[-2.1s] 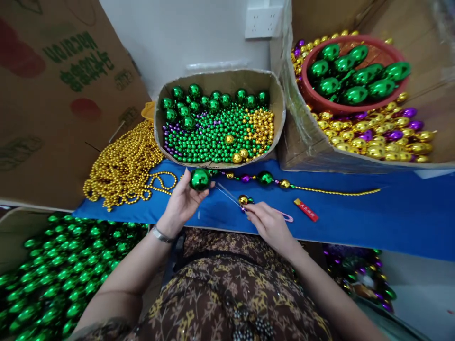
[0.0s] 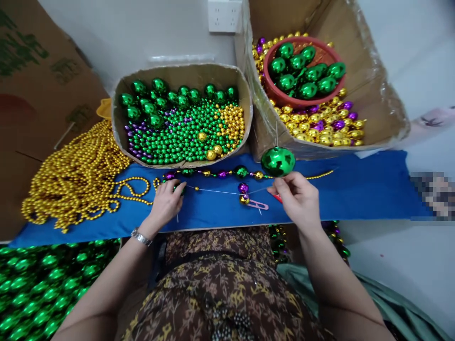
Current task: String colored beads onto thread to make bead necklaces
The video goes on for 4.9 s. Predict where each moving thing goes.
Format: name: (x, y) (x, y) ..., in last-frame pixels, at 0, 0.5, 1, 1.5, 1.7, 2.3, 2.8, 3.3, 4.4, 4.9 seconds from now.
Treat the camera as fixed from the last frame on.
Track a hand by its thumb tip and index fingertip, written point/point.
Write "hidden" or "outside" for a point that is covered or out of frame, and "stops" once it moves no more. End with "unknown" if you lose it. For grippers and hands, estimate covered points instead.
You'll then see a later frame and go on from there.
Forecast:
large green bead: (277, 162) (272, 148) (320, 126) (273, 157) (248, 174) (245, 178) (247, 175) (238, 174) (232, 190) (245, 195)
long beading needle: (277, 147) (271, 136) (330, 107) (260, 152) (245, 161) (239, 163) (241, 161) (229, 164) (233, 172) hidden
small gold bead: hidden hidden hidden hidden hidden hidden hidden (221, 144) (234, 170) hidden
left hand: (183, 194)/(187, 183) (236, 199)/(236, 201) (225, 206)/(226, 205) (201, 198)/(202, 199) (204, 187)/(206, 187) (209, 138)/(210, 141) (221, 131)/(223, 128) (218, 145)/(220, 142) (230, 169)/(230, 170) (259, 196)/(261, 196)
right hand: (274, 181)/(275, 185) (270, 168)/(269, 172) (301, 153)/(299, 155) (271, 173)/(270, 178) (251, 187)/(251, 193) (251, 190)/(249, 195) (253, 187)/(250, 191) (247, 186)/(242, 188) (237, 185)/(230, 179) (276, 148)/(263, 152)

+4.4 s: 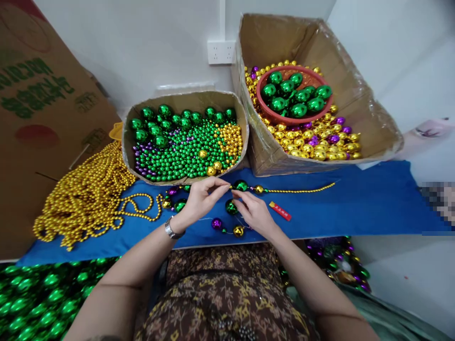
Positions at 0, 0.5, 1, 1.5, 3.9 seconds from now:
large green bead: (232, 207) (244, 211) hidden hidden (191, 208)
red plastic basket: (294, 95) (294, 95) (294, 95) (294, 95) (209, 135)
long beading needle: (232, 189) hidden hidden hidden (172, 153)
small gold bead: (230, 188) hidden hidden hidden (201, 203)
left hand: (228, 187)/(228, 187) (257, 213)/(260, 212) (227, 209)/(230, 210) (228, 218)/(227, 202) (169, 154)/(181, 158)
right hand: (237, 201)/(230, 195) (267, 168)/(257, 171) (388, 147)/(369, 152) (311, 172)/(302, 167) (231, 97)/(232, 98)

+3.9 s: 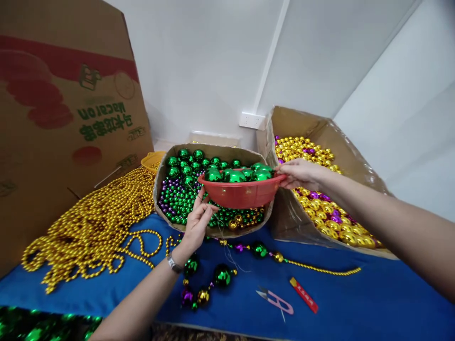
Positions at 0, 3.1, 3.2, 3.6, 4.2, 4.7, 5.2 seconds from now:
red plastic basket: (241, 189) (289, 133) (337, 90) (309, 144) (325, 141) (316, 141) (309, 140)
right hand: (273, 168)/(276, 171) (344, 173)/(357, 140) (378, 157)/(395, 127) (335, 167)/(351, 141) (350, 163)/(362, 140) (335, 162)/(339, 141) (331, 159)/(333, 138)

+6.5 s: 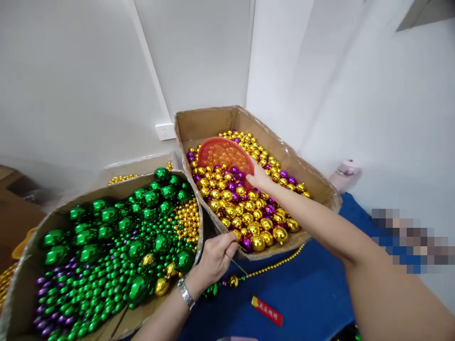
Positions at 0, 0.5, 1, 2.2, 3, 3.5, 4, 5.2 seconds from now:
red plastic basket: (225, 161) (235, 164) (224, 161) (232, 165) (215, 167) (212, 162) (209, 157) (99, 218)
long beading needle: (238, 265) (242, 262) (240, 260) hidden hidden hidden hidden (119, 325)
left hand: (235, 243)/(238, 243) (238, 242)/(241, 243) (237, 242)/(240, 246) (223, 234)/(226, 222) (200, 191)/(188, 190) unknown
right hand: (248, 175)/(247, 156) (248, 180)/(251, 171) (235, 180)/(239, 171) (251, 169)/(249, 170) (240, 145)/(245, 134) (198, 173)/(195, 164) (250, 199)/(242, 190) (145, 192)/(151, 182)

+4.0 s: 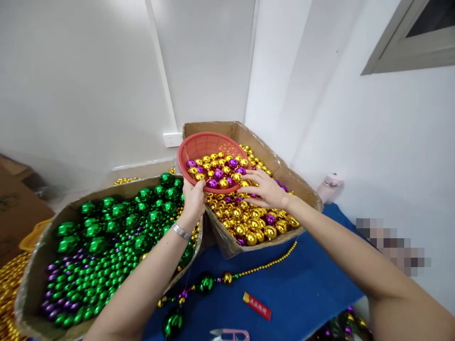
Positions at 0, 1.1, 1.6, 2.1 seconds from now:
red plastic basket: (213, 162) (118, 208) (122, 197) (123, 192)
long beading needle: hidden (131, 298) (115, 306) (125, 308)
left hand: (207, 180)/(198, 174) (93, 250)/(80, 242) (96, 262)/(81, 258) (103, 260)/(94, 255)
right hand: (246, 199)/(239, 191) (156, 189)/(161, 181) (159, 184)/(160, 178) (158, 182)/(161, 175)

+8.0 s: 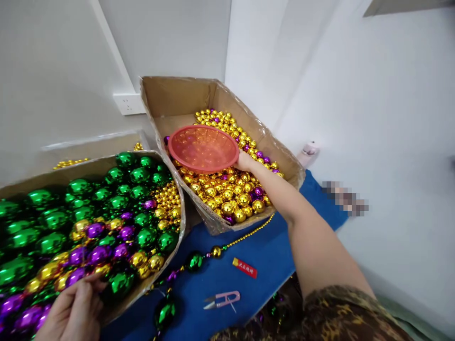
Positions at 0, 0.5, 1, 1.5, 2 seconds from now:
handful of purple beads: hidden (257, 192) (226, 195) (63, 245) outside

